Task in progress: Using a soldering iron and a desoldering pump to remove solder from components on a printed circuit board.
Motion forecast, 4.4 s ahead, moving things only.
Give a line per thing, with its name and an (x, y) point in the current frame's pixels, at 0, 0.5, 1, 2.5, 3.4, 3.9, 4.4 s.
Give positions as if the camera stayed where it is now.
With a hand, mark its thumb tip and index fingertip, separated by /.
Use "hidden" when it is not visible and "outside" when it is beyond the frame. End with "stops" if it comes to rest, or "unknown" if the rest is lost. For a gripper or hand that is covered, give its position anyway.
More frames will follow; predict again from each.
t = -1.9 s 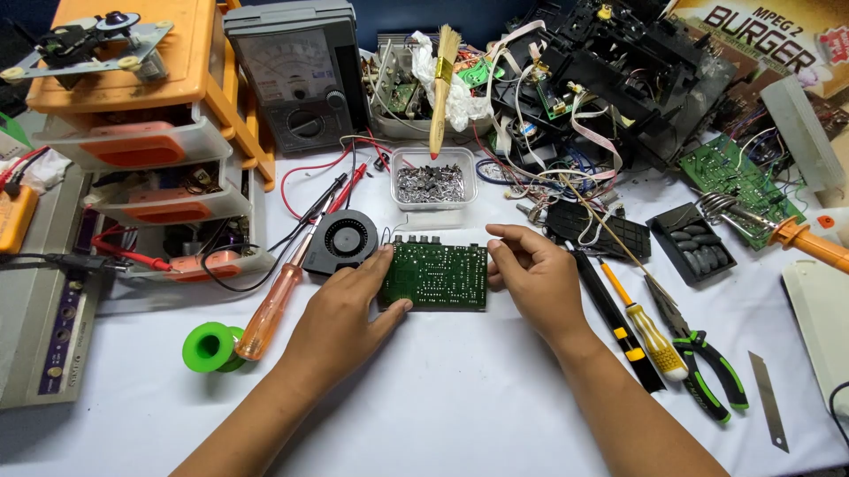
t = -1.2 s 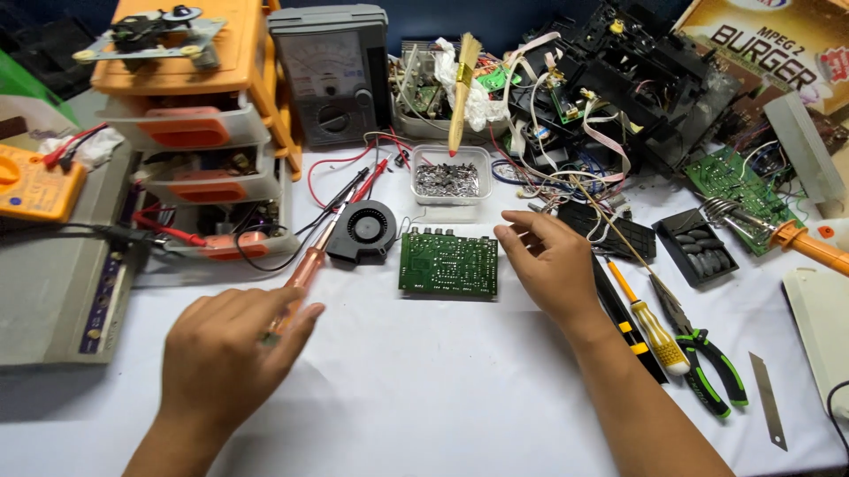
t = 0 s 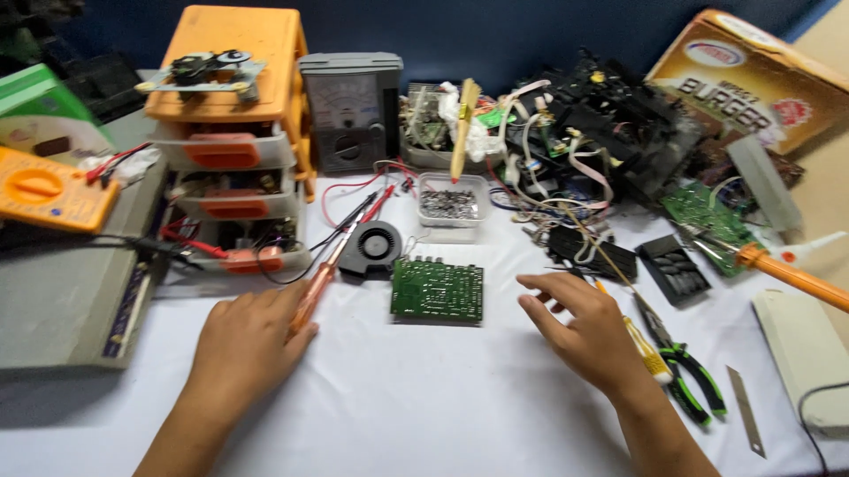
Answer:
orange soldering iron: (767, 262) (767, 262) (783, 270) (821, 242) (654, 252) (642, 261) (640, 261)
left hand: (310, 330)/(303, 285) (311, 326)/(301, 284) (311, 324)/(300, 285) (315, 326)/(300, 285) (316, 328)/(346, 320) (265, 308)/(266, 290) (254, 298)/(256, 283)
right hand: (527, 299)/(520, 279) (830, 309)/(827, 318) (820, 278)/(810, 272) (847, 282)/(834, 271) (672, 243)/(652, 249) (657, 249)/(641, 259) (658, 250)/(641, 260)

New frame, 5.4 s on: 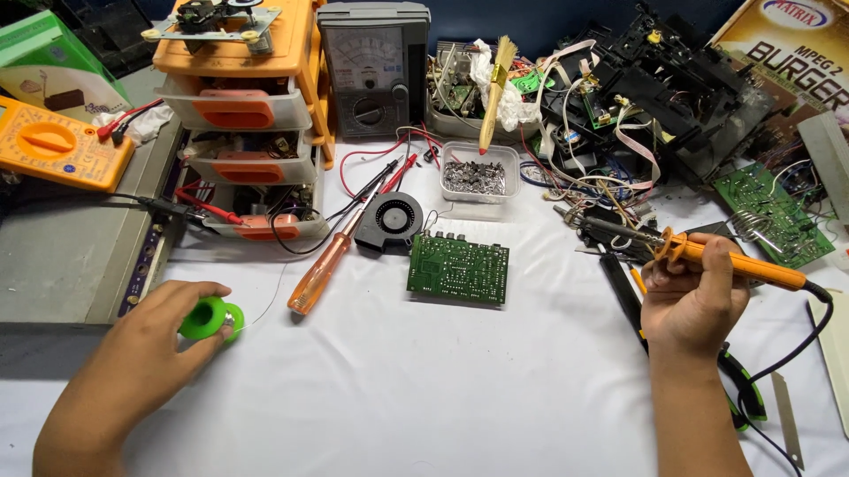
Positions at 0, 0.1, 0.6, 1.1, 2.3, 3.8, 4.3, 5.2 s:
small green circuit board with jacks: (458, 269) (458, 269) (458, 269) (458, 269) (465, 250) (432, 224) (459, 260) (453, 272)
left hand: (228, 332)/(229, 299) (220, 333)/(222, 305) (253, 317)/(256, 272) (406, 291)/(421, 253) (447, 277)/(458, 232) (431, 264)/(436, 232) (448, 299)/(453, 255) (371, 230)/(369, 212)
right hand: (711, 242)/(693, 248) (712, 241)/(692, 248) (703, 242)/(687, 247) (697, 239)/(682, 242) (727, 235)/(703, 243) (728, 240)/(707, 246) (723, 239)/(700, 244) (699, 243)/(685, 245)

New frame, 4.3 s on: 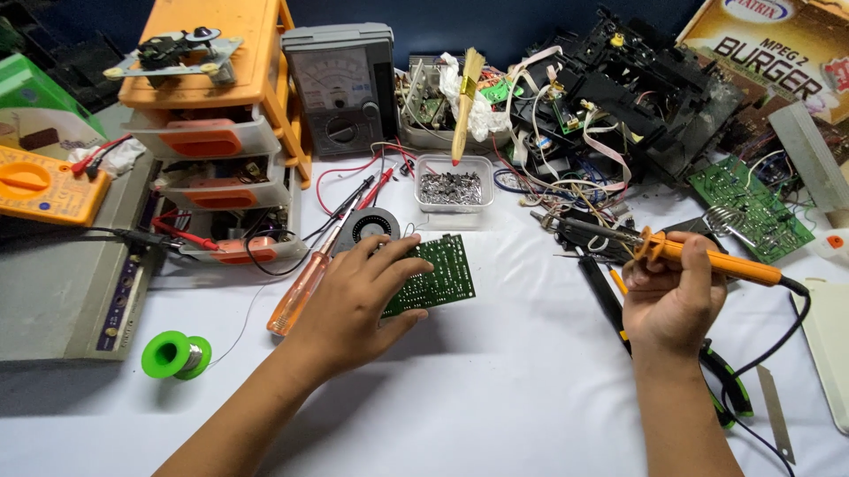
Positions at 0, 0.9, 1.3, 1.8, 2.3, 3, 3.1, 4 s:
orange soldering iron: (669, 249) (650, 252) (640, 253) (635, 250) (627, 251) (603, 284) (597, 285) (566, 307)
green spool of solder wire: (176, 356) (176, 356) (176, 356) (176, 356) (222, 351) (237, 350) stops
left hand: (424, 314)/(425, 269) (343, 250)/(342, 232) (320, 258)/(315, 245) (316, 256)/(297, 256) (402, 288)/(406, 278) (426, 303)/(418, 312) (424, 304)/(417, 311) (430, 310)/(425, 316)
right hand: (690, 239)/(669, 245) (667, 244)/(655, 247) (656, 244)/(644, 248) (654, 242)/(641, 246) (645, 238)/(628, 239) (619, 271)/(602, 270) (611, 277)/(596, 277) (570, 298)/(563, 300)

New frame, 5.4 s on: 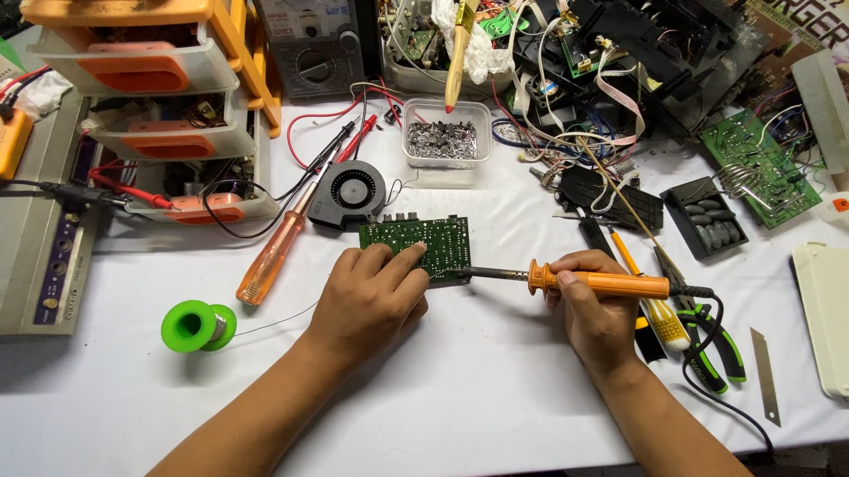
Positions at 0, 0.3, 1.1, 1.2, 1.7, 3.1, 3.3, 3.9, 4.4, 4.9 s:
orange soldering iron: (560, 280) (560, 280) (563, 281) (561, 281) (561, 284) (598, 269) (681, 257) outside outside (768, 208)
black and yellow desoldering pump: (622, 291) (622, 291) (622, 291) (622, 291) (622, 291) (622, 291) (622, 291) (627, 295) (663, 371) (176, 294)
left hand: (414, 279)/(409, 288) (414, 280)/(409, 287) (411, 283)/(408, 290) (411, 283)/(408, 290) (412, 283)/(409, 288) (393, 376)/(418, 336) (406, 392)/(436, 371) (638, 310)/(633, 310) (682, 383)/(675, 387) (238, 288)/(224, 273)
right hand: (563, 273)/(557, 272) (563, 273)/(556, 272) (566, 273)/(559, 275) (565, 275)/(558, 275) (566, 278)/(560, 276) (611, 267)/(603, 263) (691, 257)/(690, 251) outside outside (801, 210)/(783, 207)

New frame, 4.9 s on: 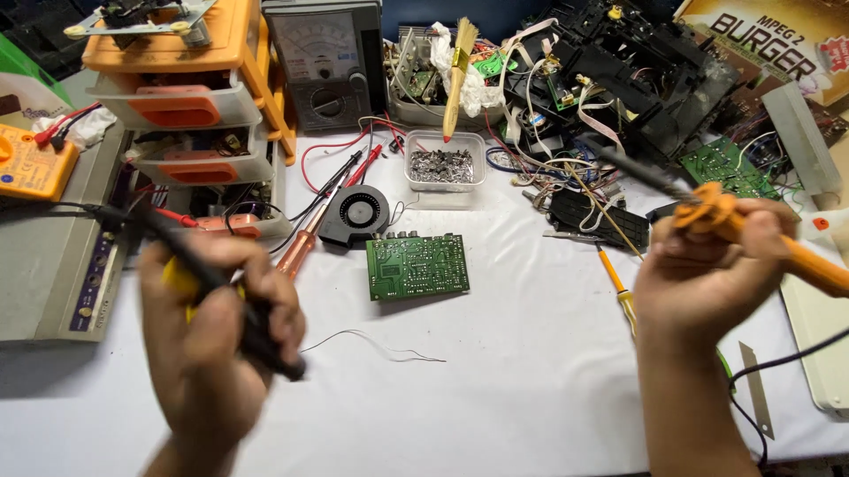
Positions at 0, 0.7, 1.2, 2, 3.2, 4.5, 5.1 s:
orange soldering iron: (727, 221) (611, 240) (619, 236) (627, 236) (625, 238) (579, 273) (542, 285)
black and yellow desoldering pump: (216, 289) (346, 274) (274, 228) (426, 42) (427, 61) (269, 236) (293, 262)
left hand: (266, 285)/(255, 272) (379, 271)/(372, 263) (283, 211)/(306, 202) (434, 2)/(443, 27) (436, 45)/(444, 64) (141, 255)/(276, 257) (265, 265)/(302, 278)
right hand: (754, 222)/(740, 220) (628, 234)/(618, 232) (637, 232)/(628, 229) (641, 234)/(630, 232) (641, 235)/(630, 233) (591, 267)/(584, 265) (557, 280)/(549, 279)

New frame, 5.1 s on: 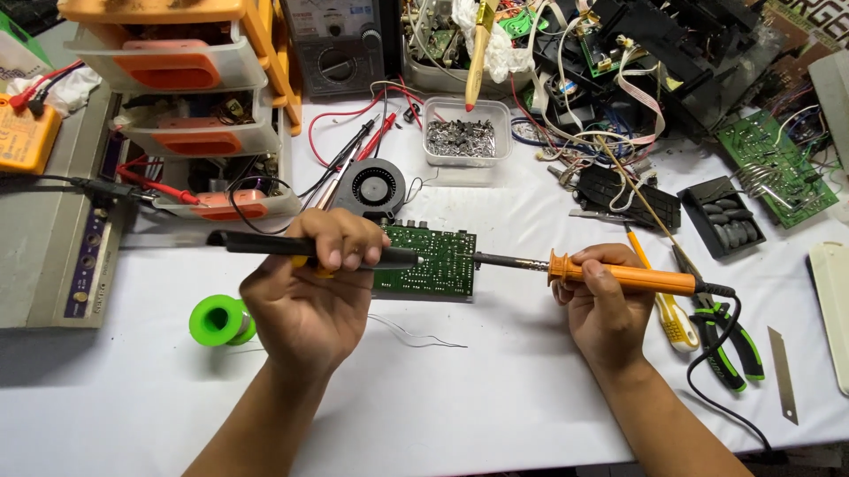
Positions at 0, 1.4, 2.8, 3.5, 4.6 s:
orange soldering iron: (573, 270) (722, 235) (594, 270) (568, 288) (560, 297)
black and yellow desoldering pump: (314, 249) (375, 224) (278, 195) (356, 226) (364, 238)
left hand: (284, 253)/(325, 268) (399, 273)/(388, 242) (310, 225)/(323, 197) (369, 246)/(382, 210) (383, 257)/(393, 238)
right hand: (591, 266)/(581, 264) (749, 236)/(728, 235) (605, 263)/(595, 262) (577, 280)/(570, 280) (569, 293)/(562, 293)

